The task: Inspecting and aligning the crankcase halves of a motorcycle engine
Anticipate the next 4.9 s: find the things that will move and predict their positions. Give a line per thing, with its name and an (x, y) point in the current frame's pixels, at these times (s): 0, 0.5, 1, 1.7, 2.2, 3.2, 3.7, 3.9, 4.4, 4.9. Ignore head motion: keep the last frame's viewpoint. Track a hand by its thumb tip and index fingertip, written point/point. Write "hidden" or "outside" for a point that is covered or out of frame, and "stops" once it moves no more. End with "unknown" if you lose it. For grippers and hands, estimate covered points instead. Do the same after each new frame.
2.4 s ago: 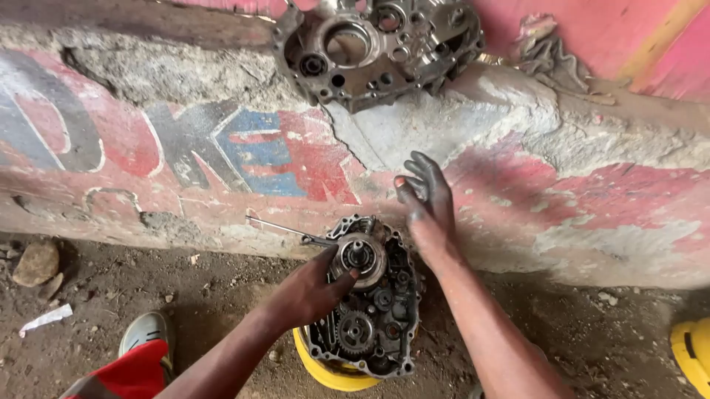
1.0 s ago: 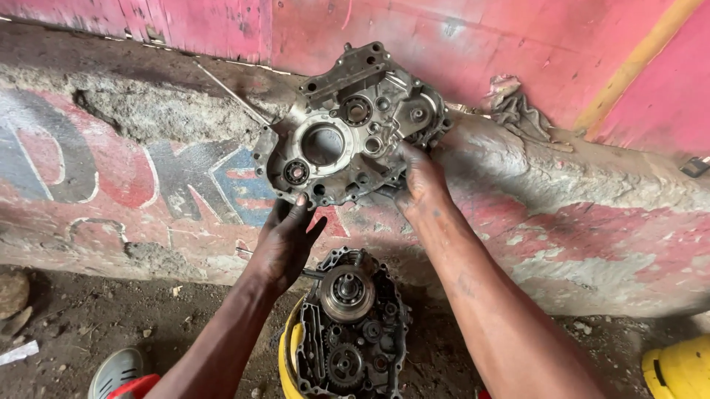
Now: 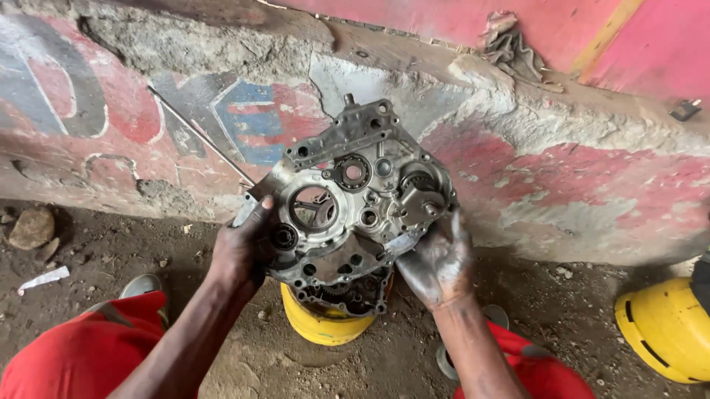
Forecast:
metal crankcase half with long stud: (349, 199) (349, 225) (346, 221) (376, 221) (379, 242) (340, 293) (353, 193) (335, 182) (346, 223) (338, 244)
kick-start shaft with gear and spring: (423, 204) (415, 220) (416, 213) (453, 203) (451, 212) (342, 237) (289, 183) (302, 194) (321, 238) (298, 270)
left hand: (275, 201)/(277, 212) (288, 222)/(289, 240) (289, 214)/(287, 227) (330, 212)/(305, 215) (319, 309)/(286, 318) (324, 285)/(348, 236) (306, 199)/(291, 168) (301, 216)/(274, 172) (305, 259)/(289, 221) (280, 210)/(297, 230)
right hand: (461, 206)/(423, 189) (448, 209)/(413, 213) (430, 220)/(424, 216) (450, 199)/(451, 198) (441, 220)/(442, 203) (353, 274)/(343, 194) (372, 196)/(393, 168) (301, 235)/(328, 178) (295, 243)/(304, 225) (283, 292)/(298, 257)

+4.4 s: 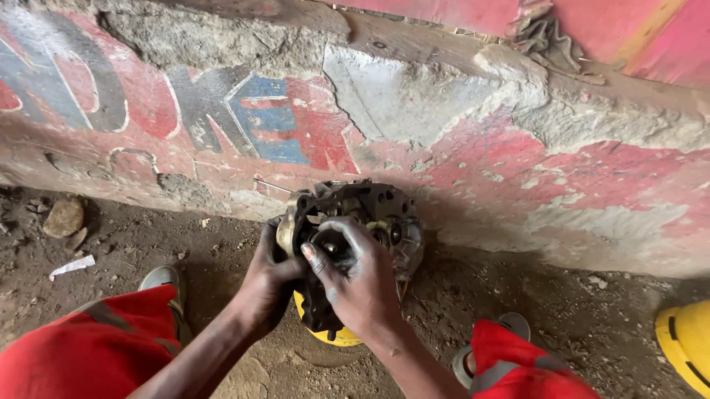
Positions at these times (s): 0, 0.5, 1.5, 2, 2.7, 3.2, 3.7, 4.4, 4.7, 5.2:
metal crankcase half with long stud: (361, 227) (353, 250) (356, 271) (365, 198) (358, 197) (361, 190) (365, 190) (363, 190) (357, 193) (352, 190)
kick-start shaft with gear and spring: (330, 246) (311, 281) (313, 294) (319, 235) (334, 237) (332, 236) (335, 232) (335, 242) (332, 255) (324, 261)
left hand: (316, 264)/(302, 222) (291, 211)/(310, 232) (312, 222)/(298, 247) (292, 180)/(304, 194) (310, 174)/(318, 196) (321, 175)/(325, 199) (326, 173)/(324, 196) (324, 187)/(323, 200) (301, 212)/(303, 217) (297, 224)/(299, 227)
right hand: (304, 248)/(315, 229) (294, 297)/(310, 262) (418, 233)/(422, 241) (449, 159)/(450, 154) (360, 215)/(369, 184) (325, 249)/(328, 214) (326, 248)/(333, 212) (335, 251)/(336, 224) (326, 272)/(335, 232) (319, 280)/(320, 243)

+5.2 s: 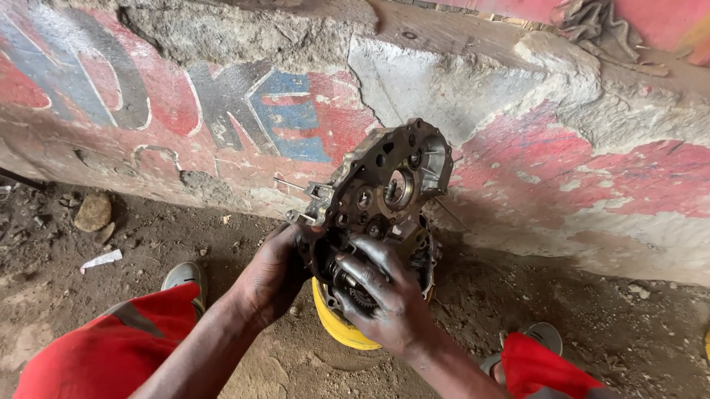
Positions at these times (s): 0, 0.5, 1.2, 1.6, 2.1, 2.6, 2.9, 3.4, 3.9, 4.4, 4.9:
kick-start shaft with gear and spring: (346, 275) (349, 268) (351, 269) (357, 273) (370, 261) (384, 257) (406, 242) (395, 246) (388, 252) (371, 257) (359, 264)
left hand: (318, 235)/(320, 238) (326, 222)/(316, 231) (327, 222)/(318, 230) (331, 223)/(333, 230) (329, 219)/(335, 223) (341, 216)/(337, 219) (341, 215)/(338, 218) (335, 213)/(336, 216) (343, 216)/(338, 221) (339, 213)/(335, 216) (338, 212)/(337, 218)
right hand: (339, 294)/(342, 256) (337, 291)/(357, 245) (338, 284)/(356, 249) (341, 294)/(362, 253) (356, 276)/(379, 255) (386, 252)/(400, 264) (433, 214)/(413, 244) (404, 243)/(402, 233) (375, 267)/(385, 243) (354, 274)/(365, 255) (376, 286)/(361, 238)

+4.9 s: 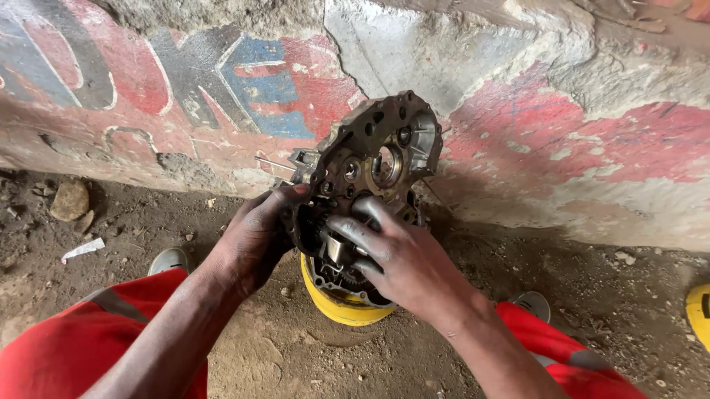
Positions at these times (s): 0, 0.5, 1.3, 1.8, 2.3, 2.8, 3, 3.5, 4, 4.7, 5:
kick-start shaft with gear and spring: (338, 242) (336, 240) (344, 235) (346, 228) (341, 244) (334, 236) (336, 235) (334, 232) (343, 230) (333, 233) (326, 223)
left hand: (314, 189)/(315, 195) (315, 193)/(313, 201) (320, 189)/(316, 200) (319, 186)/(315, 197) (320, 191)/(314, 206) (314, 189)/(315, 195) (312, 189)/(314, 194) (318, 193)/(317, 196) (317, 192)/(313, 197) (321, 187)/(324, 189) (310, 177)/(322, 180)
right hand: (357, 265)/(339, 215) (336, 255)/(328, 219) (332, 256)/(346, 191) (318, 236)/(336, 207) (340, 254)/(323, 205) (320, 251)/(328, 211) (318, 241)/(328, 210) (311, 231)/(318, 211) (319, 220)/(332, 219) (340, 260)/(332, 213) (332, 249)/(328, 207)

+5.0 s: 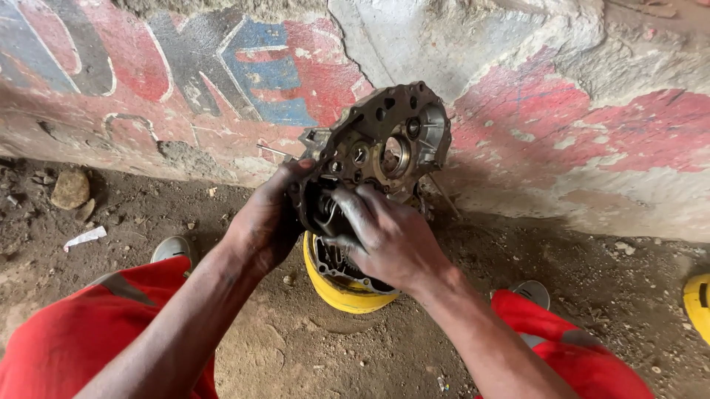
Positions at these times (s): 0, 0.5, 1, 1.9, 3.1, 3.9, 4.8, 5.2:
kick-start shaft with gear and spring: (331, 211) (333, 189) (335, 177) (338, 186) (343, 184) (336, 179) stops
left hand: (315, 164)/(327, 167) (319, 131)/(330, 150) (327, 116)/(329, 143) (313, 119)/(356, 137) (325, 115)/(360, 133) (315, 127)/(347, 137) (323, 117)/(345, 141) (325, 119)/(354, 140)
right hand: (337, 237)/(333, 194) (327, 201)/(335, 161) (325, 191)/(341, 159) (369, 203)/(319, 188) (349, 196)/(322, 173) (326, 198)/(331, 155) (335, 206)/(341, 172) (370, 188)/(325, 166)

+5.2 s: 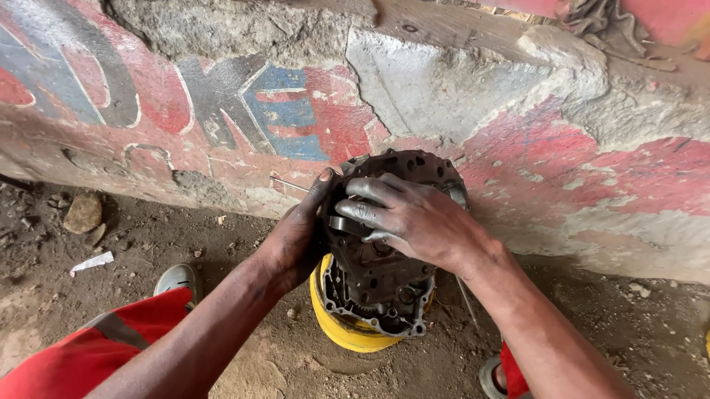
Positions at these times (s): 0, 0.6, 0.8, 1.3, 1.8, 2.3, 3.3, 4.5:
kick-start shaft with gear and spring: (349, 222) (349, 219) (349, 219) (353, 217) (354, 213) (348, 225) (360, 212) (360, 215)
right hand: (383, 230)/(340, 208) (356, 228)/(338, 191) (350, 237)/(341, 188) (343, 237)/(349, 187) (345, 228)/(354, 184) (365, 245)/(350, 203) (354, 227)/(360, 187) (341, 221)/(364, 193)

